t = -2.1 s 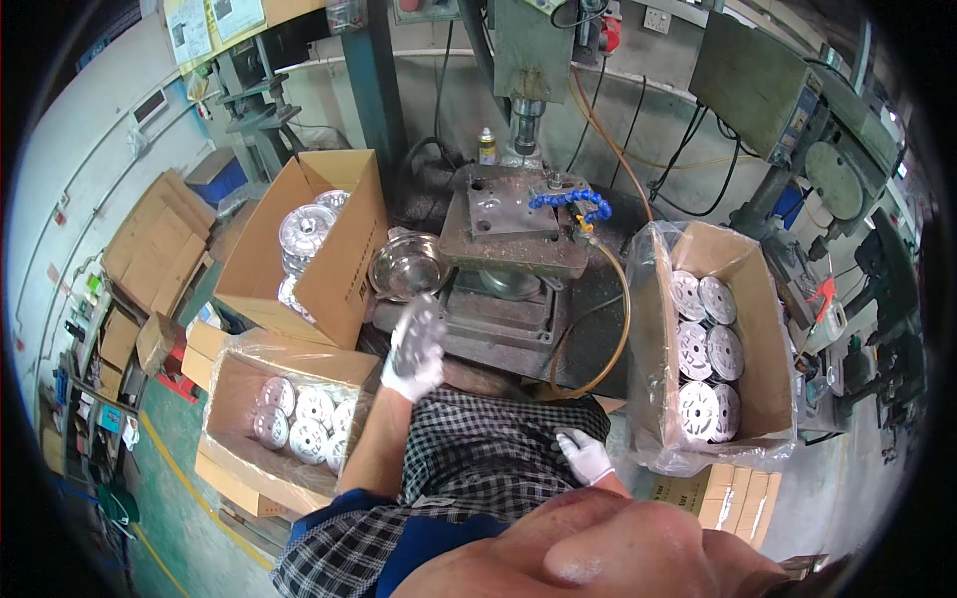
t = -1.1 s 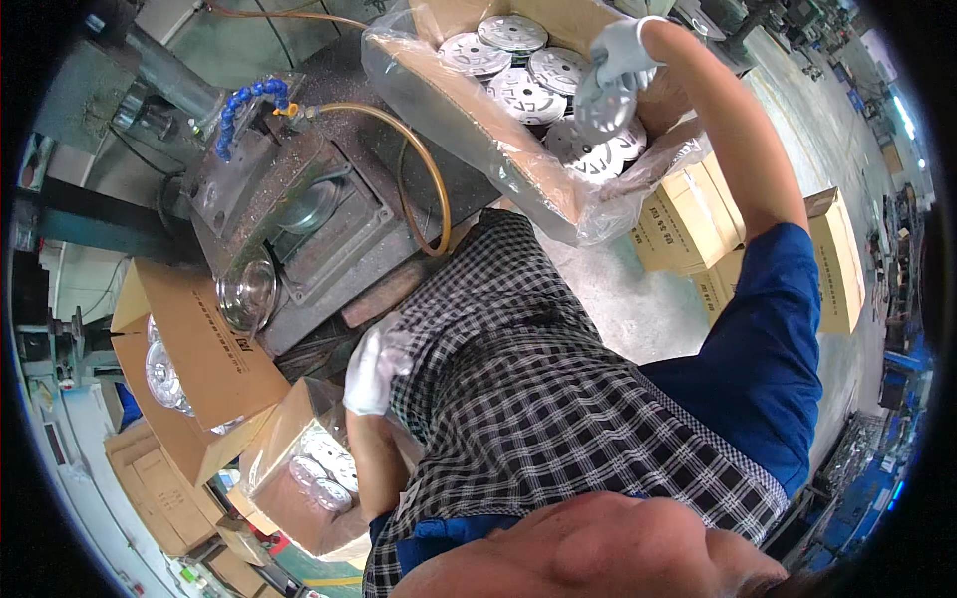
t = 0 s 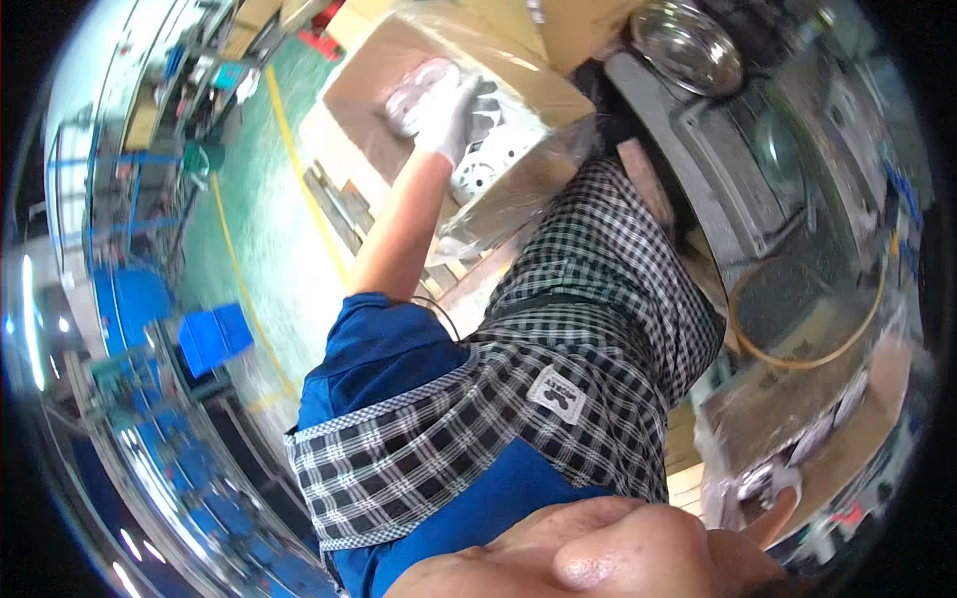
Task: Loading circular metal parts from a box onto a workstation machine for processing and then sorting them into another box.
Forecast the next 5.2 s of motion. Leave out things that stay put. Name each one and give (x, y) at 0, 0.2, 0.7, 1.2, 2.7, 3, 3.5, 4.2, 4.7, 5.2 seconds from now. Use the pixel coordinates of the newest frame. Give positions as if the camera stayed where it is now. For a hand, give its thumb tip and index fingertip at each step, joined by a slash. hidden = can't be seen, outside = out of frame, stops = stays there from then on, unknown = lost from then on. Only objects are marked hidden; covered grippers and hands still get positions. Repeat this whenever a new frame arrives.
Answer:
round silver metal disc: (407, 109) (407, 109) (392, 110) (430, 78) (719, 251) (726, 239) (765, 157) (815, 90) stops
left hand: (475, 80)/(488, 81) (390, 120)/(406, 114) (378, 117)/(390, 106) (392, 111)/(396, 102) (735, 258)/(737, 192) (729, 235)/(744, 169) (783, 159)/(763, 104) (827, 90)/(791, 48) (823, 89)/(794, 44) (828, 95)/(793, 62)
right hand: (775, 460)/(782, 472) (808, 434)/(800, 455) (801, 509)/(807, 502) (815, 474)/(819, 452) (779, 285)/(750, 239) (747, 289)/(751, 248) (763, 259)/(763, 225) (675, 333)/(670, 325) stops

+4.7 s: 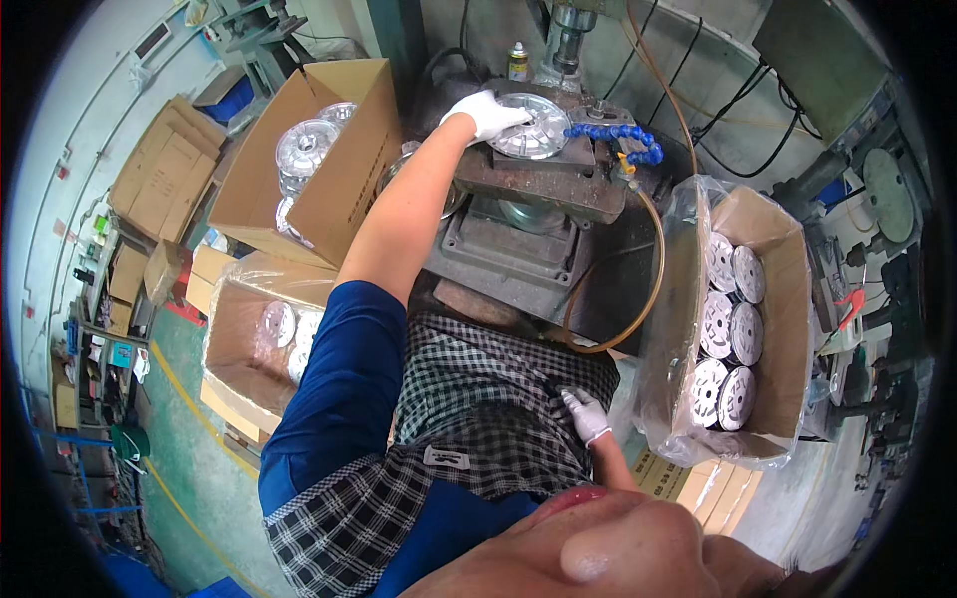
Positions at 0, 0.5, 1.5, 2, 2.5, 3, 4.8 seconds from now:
round silver metal disc: (528, 126) (527, 124) (522, 124) (525, 122) (530, 122) (534, 130) (398, 299)
left hand: (526, 118)/(494, 104) (530, 119)/(498, 120) (523, 118)/(496, 118) (524, 119)/(499, 116) (530, 112)/(502, 108) (530, 111)/(496, 110) (427, 277)/(449, 286)
right hand: (564, 394)/(558, 392) (565, 392)/(559, 389) (567, 389)/(559, 387) (570, 385)/(561, 386) (581, 382)/(567, 386) (585, 382)/(569, 385) (552, 397)/(564, 362)

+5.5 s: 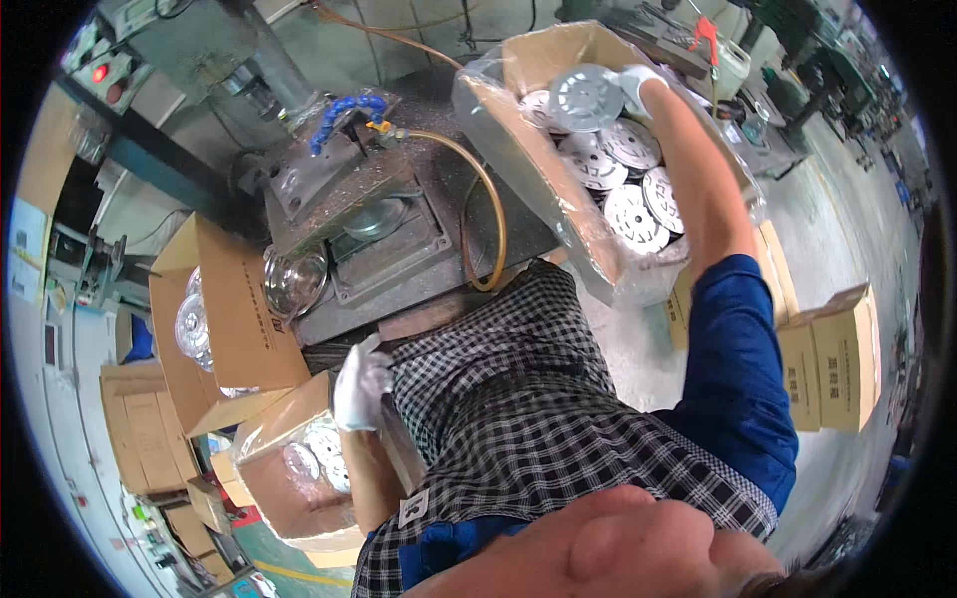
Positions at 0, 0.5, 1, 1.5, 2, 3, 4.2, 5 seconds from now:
round silver metal disc: (586, 97) (562, 104) hidden hidden hidden (544, 118) stops
round silver metal disc: (301, 462) (301, 462) (301, 462) (301, 462) (308, 470) (390, 342) (309, 179) (305, 177)
left hand: (350, 349)/(374, 339) (283, 464)/(297, 455) (302, 481)/(305, 472) (311, 484)/(312, 470) (299, 463)/(303, 462) (371, 369)/(356, 333) (292, 172)/(282, 183) (293, 166)/(280, 197)
right hand: (603, 78)/(613, 88) (579, 98)/(594, 103) (614, 69)/(620, 76) (654, 108)/(646, 101) (601, 136)/(605, 127) (449, 277)/(422, 325) (527, 353)/(525, 341) (524, 348)/(524, 339)

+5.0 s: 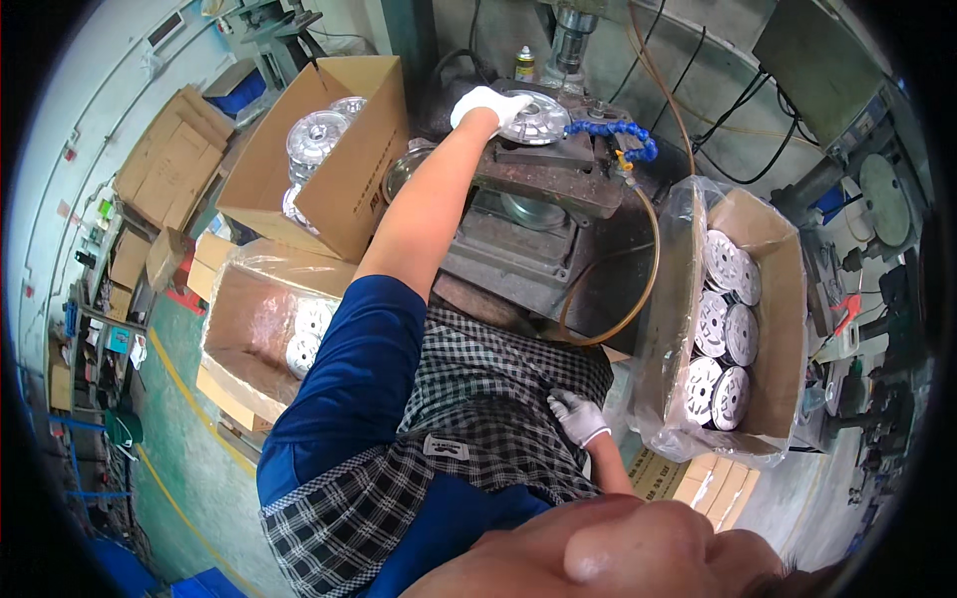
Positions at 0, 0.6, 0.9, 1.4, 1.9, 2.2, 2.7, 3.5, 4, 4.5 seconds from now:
round silver metal disc: (529, 118) (526, 120) (526, 124) (533, 124) (537, 124) (537, 126) (531, 124) (513, 116) (407, 287) (679, 331)
left hand: (532, 101)/(491, 109) (529, 106)/(490, 106) (526, 108)/(491, 110) (527, 107)/(497, 107) (530, 106)/(499, 109) (531, 107)/(497, 110) (528, 106)/(495, 108) (486, 82)/(471, 93) (424, 275)/(458, 293) (544, 337)/(556, 348)
right hand: (552, 401)/(555, 393) (557, 399)/(560, 390) (561, 390)/(564, 387) (575, 380)/(577, 384) (579, 379)/(581, 384) (578, 379)/(582, 383) (578, 378)/(580, 382) (578, 376)/(583, 377) (553, 400)/(556, 380) (723, 328)/(726, 308)

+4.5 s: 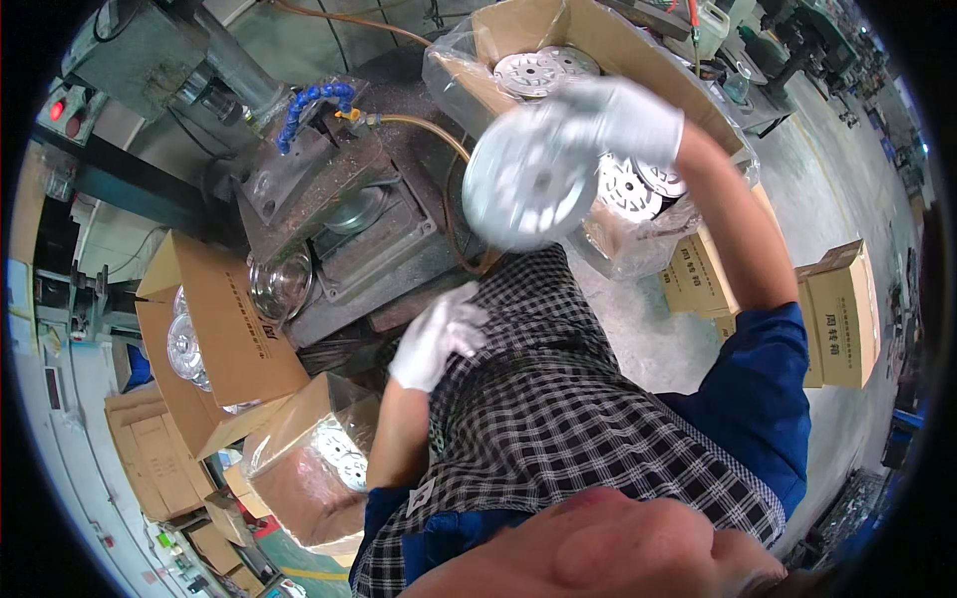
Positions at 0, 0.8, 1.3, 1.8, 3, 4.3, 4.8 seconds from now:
round silver metal disc: (532, 176) (587, 124) hidden hidden hidden (566, 133) (566, 133)
round silver metal disc: (356, 472) (356, 472) (356, 472) (355, 475) (299, 492) (294, 265) (281, 181)
left hand: (438, 308)/(467, 297) (297, 429)/(314, 416) (324, 490)/(326, 482) (350, 468)/(363, 479) (317, 495)/(319, 487) (294, 246)/(261, 243) (276, 167)/(248, 175)
right hand: (557, 133)/(548, 112) (588, 110)/(596, 101) (642, 38)/(622, 21) (581, 114)/(565, 99) (581, 213)/(560, 189) (474, 300)/(468, 301) (527, 299)/(523, 308)

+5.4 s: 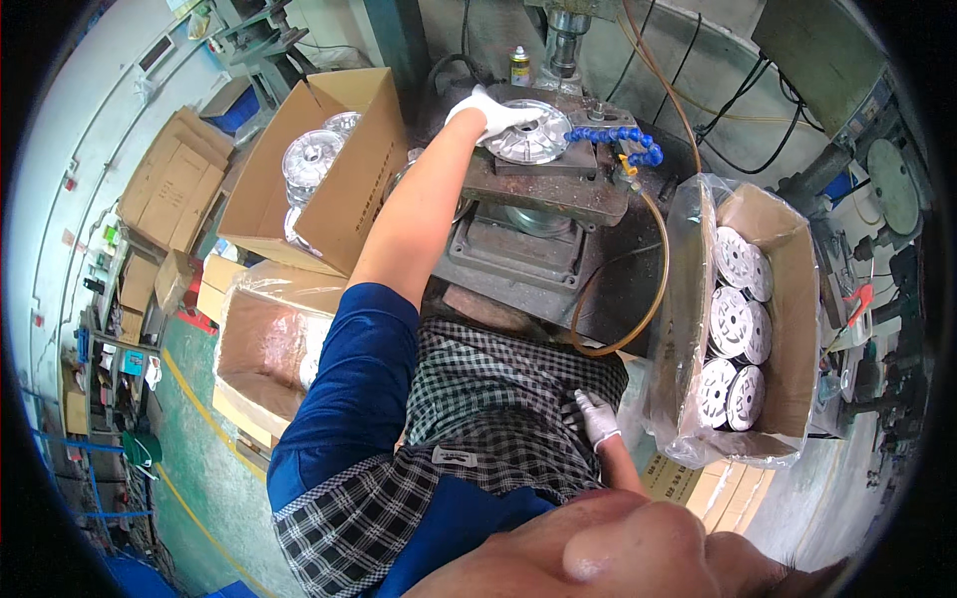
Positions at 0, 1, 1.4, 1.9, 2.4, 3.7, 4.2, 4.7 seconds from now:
round silver metal disc: (526, 132) (523, 131) (522, 127) (526, 129) (527, 130) (524, 129) (528, 123) (365, 198)
left hand: (536, 117)/(481, 99) (535, 119)/(495, 123) (536, 118)/(496, 119) (536, 118)/(497, 122) (533, 118)/(497, 124) (534, 116)/(495, 122) (503, 91)/(485, 103) (386, 185)/(404, 181)

